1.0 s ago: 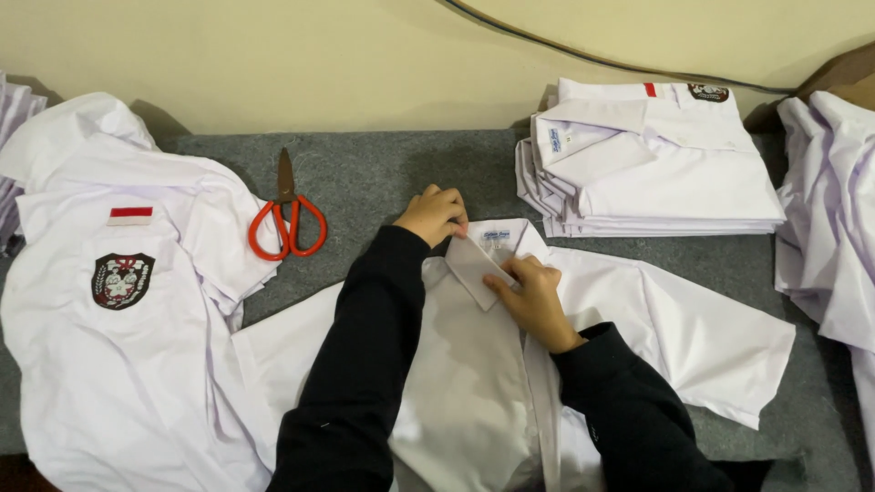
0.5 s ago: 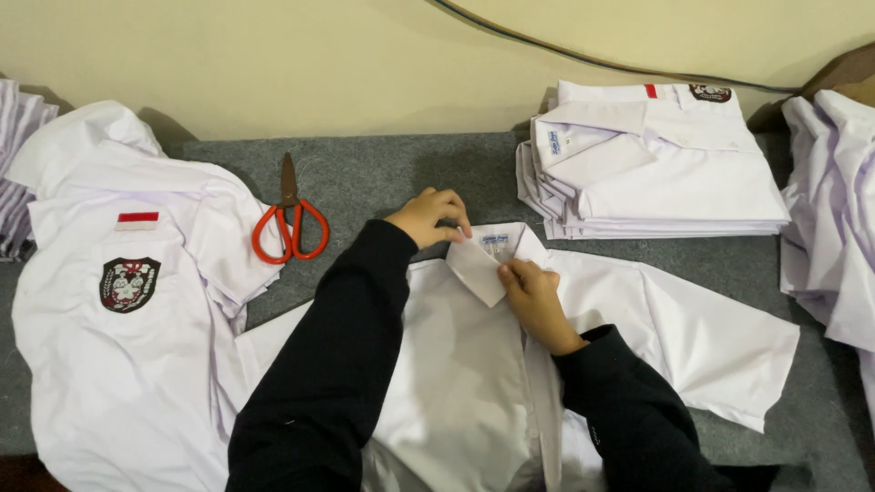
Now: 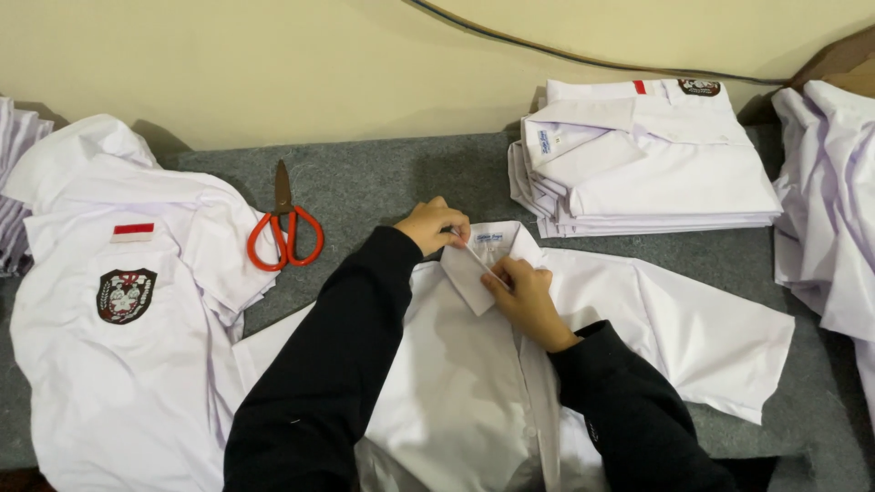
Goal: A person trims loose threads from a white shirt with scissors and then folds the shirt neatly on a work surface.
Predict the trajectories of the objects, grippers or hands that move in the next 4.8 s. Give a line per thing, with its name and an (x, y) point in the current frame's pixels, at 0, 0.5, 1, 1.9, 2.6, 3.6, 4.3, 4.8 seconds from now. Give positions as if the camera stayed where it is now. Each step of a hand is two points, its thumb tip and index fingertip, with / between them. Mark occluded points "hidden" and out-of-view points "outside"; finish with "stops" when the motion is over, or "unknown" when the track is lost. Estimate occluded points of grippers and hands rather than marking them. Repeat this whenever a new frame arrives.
left hand: (463, 247)/(459, 241) (479, 256)/(473, 248) (474, 254)/(462, 244) (471, 241)/(460, 234) (469, 273)/(465, 255) (466, 289)/(462, 231) (491, 280)/(482, 270) (498, 273)/(487, 267)
right hand: (480, 276)/(493, 279) (486, 271)/(490, 259) (488, 268)/(494, 281) (483, 277)/(500, 297) (482, 276)/(499, 294) (559, 261)/(533, 260) (506, 293)/(508, 281) (525, 272)/(516, 267)

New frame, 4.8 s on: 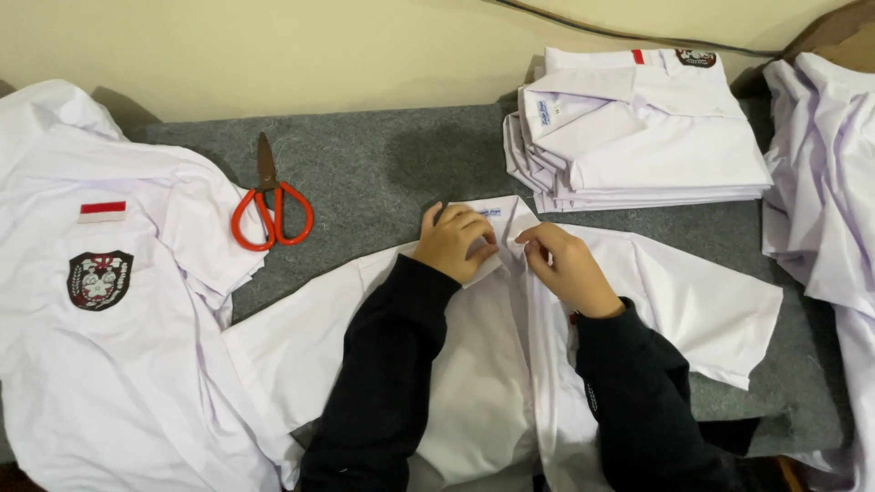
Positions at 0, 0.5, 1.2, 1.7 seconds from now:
left hand: (500, 250)/(488, 243) (519, 272)/(504, 266) (526, 260)/(521, 266) (531, 266)/(526, 276)
right hand: (529, 247)/(519, 242) (522, 244)/(537, 240) (533, 255)/(540, 272) (540, 275)/(544, 291)

